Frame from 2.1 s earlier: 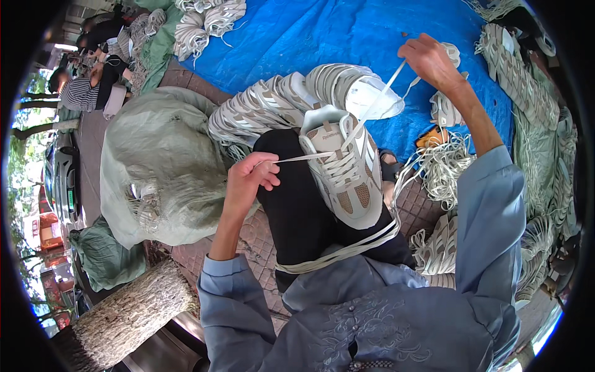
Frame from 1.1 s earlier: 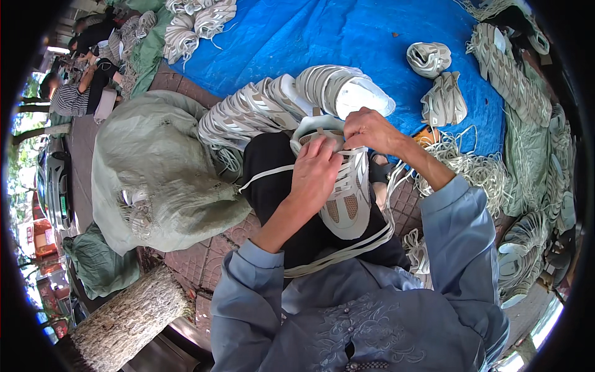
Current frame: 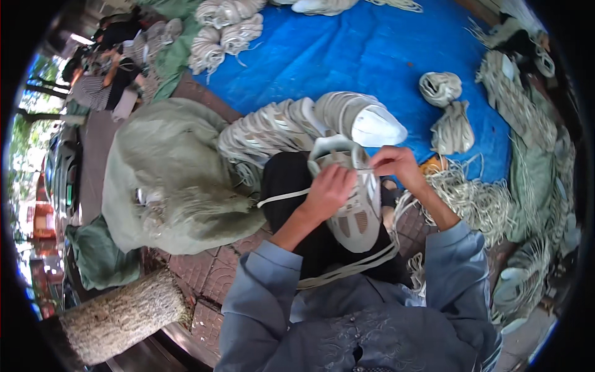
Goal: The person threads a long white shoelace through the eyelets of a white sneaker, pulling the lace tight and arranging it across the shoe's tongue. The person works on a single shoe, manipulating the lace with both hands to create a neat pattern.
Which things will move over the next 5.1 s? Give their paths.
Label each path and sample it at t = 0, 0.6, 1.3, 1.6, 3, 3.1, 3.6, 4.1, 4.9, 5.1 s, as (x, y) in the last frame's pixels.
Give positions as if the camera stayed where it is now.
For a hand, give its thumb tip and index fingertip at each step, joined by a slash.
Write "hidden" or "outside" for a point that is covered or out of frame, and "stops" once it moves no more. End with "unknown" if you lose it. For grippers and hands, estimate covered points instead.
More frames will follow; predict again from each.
long white shoelace: (354, 189) (353, 197) (345, 195) (344, 193) (344, 189) (344, 188) (344, 189) (343, 190) (344, 202) (344, 203)
left hand: (350, 185)/(353, 171) (346, 186)/(352, 176) (329, 185)/(330, 176) (322, 188)/(324, 181) (205, 181)/(211, 172) (193, 181)/(199, 171) (123, 202)/(127, 198) (127, 218)/(127, 216) (318, 189)/(319, 191) (320, 191)/(320, 191)
right hand: (377, 175)/(373, 164) (352, 187)/(352, 179) (360, 191)/(365, 188) (361, 185)/(366, 185) (375, 175)/(377, 176) (389, 166)/(391, 169) (446, 116)/(438, 106) (539, 112)/(535, 107) (336, 193)/(337, 191) (340, 195)/(340, 192)

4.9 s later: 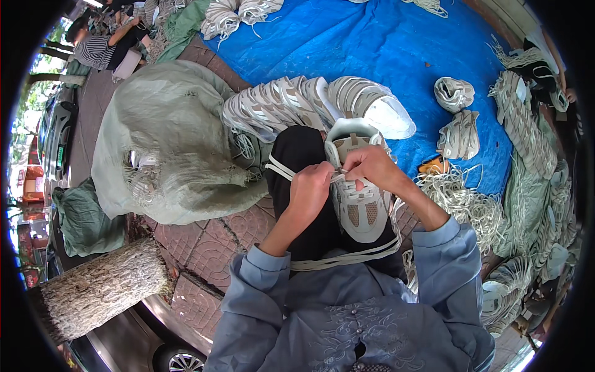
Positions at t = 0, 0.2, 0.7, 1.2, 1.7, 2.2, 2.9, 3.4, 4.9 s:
left hand: (329, 171)/(329, 172) (330, 172)/(331, 173) (340, 187)/(340, 175) (348, 175)/(345, 176) (360, 173)/(359, 171) (357, 167)/(356, 170) (360, 166)/(361, 167) (361, 169)/(359, 174) (161, 127)/(163, 123)
right hand: (347, 177)/(348, 175) (351, 180)/(351, 177) (353, 190)/(353, 188) (371, 182)/(370, 175) (376, 184)/(374, 182) (376, 183)/(377, 179) (377, 175)/(378, 173) (375, 171)/(379, 167) (477, 90)/(470, 88)

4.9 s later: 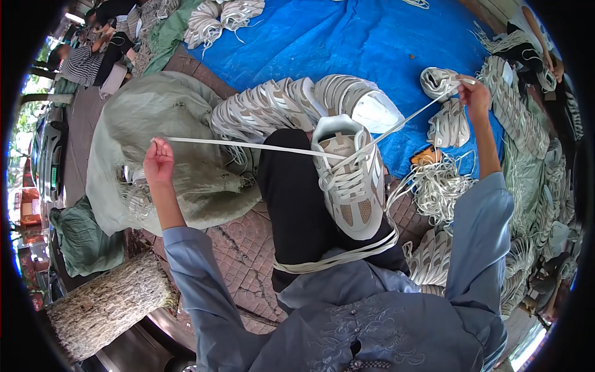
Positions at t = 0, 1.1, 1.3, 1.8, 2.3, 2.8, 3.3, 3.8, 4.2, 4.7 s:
left hand: (152, 140)/(153, 135) (320, 159)/(326, 150) (318, 159)/(323, 149) (317, 162)/(323, 152) (286, 166)/(289, 164) (275, 162)/(275, 154) (143, 150)/(144, 142) (127, 185)/(127, 181) (177, 144)/(179, 136) (320, 168)/(320, 167)
right hand: (463, 78)/(456, 76) (377, 162)/(372, 155) (366, 156)/(366, 153) (372, 161)/(373, 159) (370, 159)/(375, 160) (379, 163)/(365, 150) (495, 103)/(490, 95) (525, 84)/(523, 81) (459, 87)/(453, 72) (342, 171)/(340, 170)

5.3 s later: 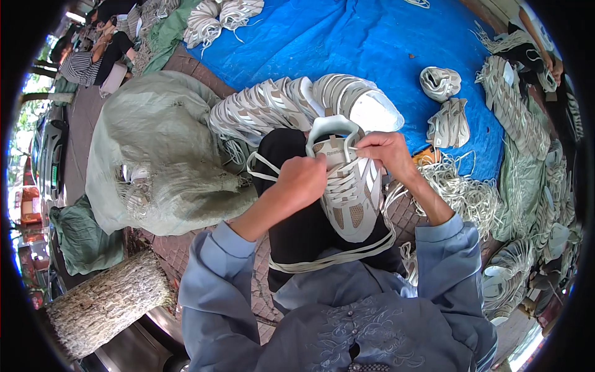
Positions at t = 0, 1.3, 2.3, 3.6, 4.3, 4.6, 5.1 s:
left hand: (319, 173)/(313, 170) (335, 155)/(336, 155) (326, 178)/(333, 179) (304, 156)/(305, 150) (318, 169)/(319, 161) (319, 159)/(313, 159) (319, 164)/(318, 161)
right hand: (359, 154)/(357, 152) (358, 165)/(362, 163) (319, 198)/(327, 187) (341, 187)/(337, 182) (345, 183)/(344, 177) (380, 152)/(378, 150) (358, 158)/(365, 157)

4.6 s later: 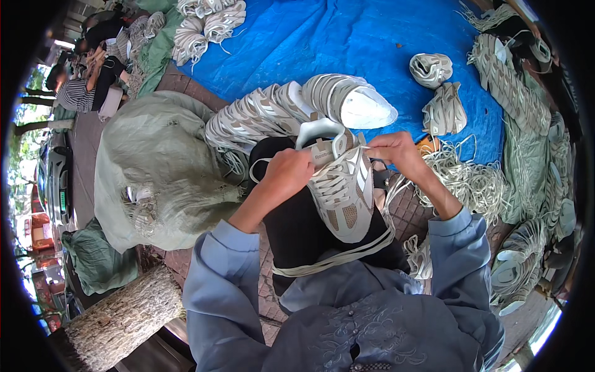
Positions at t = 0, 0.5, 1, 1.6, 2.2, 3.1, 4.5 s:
long white shoelace: (332, 181) (329, 185) (325, 185) (331, 182) (330, 184) (325, 176) (318, 177)
left hand: (309, 163)/(303, 164) (309, 168)/(308, 165) (299, 173)/(299, 169) (327, 150)/(329, 149) (336, 157)/(335, 155) (281, 125)/(291, 128) (244, 59)/(246, 61)
right hand: (368, 150)/(366, 148) (347, 158)/(354, 157) (344, 158)/(348, 158) (347, 153)/(351, 153) (349, 158)/(353, 158) (346, 164)/(347, 156) (335, 190)/(321, 187)

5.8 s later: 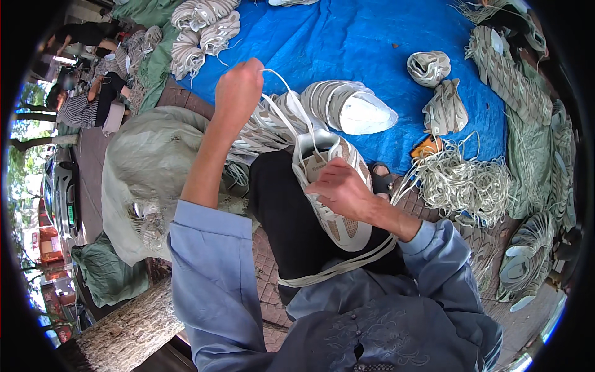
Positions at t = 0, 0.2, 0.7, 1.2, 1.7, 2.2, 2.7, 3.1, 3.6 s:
white and beige sneaker upper: (335, 191) (334, 192) (337, 188) (365, 102) (392, 103) (352, 95) (290, 163) (302, 178) (290, 185)
long white shoelace: (316, 186) (321, 187) (320, 185) (362, 114) (400, 117) (368, 105) (315, 167) (318, 173) (304, 168)
white and beige sneaker upper: hidden hidden hidden (314, 159) (337, 167) (253, 135) (229, 198) (269, 218) (267, 226)
left hand: (258, 71)/(257, 72) (272, 86)/(269, 82) (309, 143)/(310, 145) (274, 116)/(281, 114) (322, 170)/(325, 168) (272, 167)/(273, 148) (262, 220)/(266, 186) (236, 202)/(252, 197) (258, 171)/(266, 161)
right hand: (323, 197)/(307, 188) (326, 183)/(317, 162) (349, 171)/(336, 159) (397, 75)/(369, 54) (412, 76)/(383, 58) (401, 94)/(387, 74) (335, 173)/(315, 154) (335, 177)/(323, 166) (304, 182)/(300, 145)

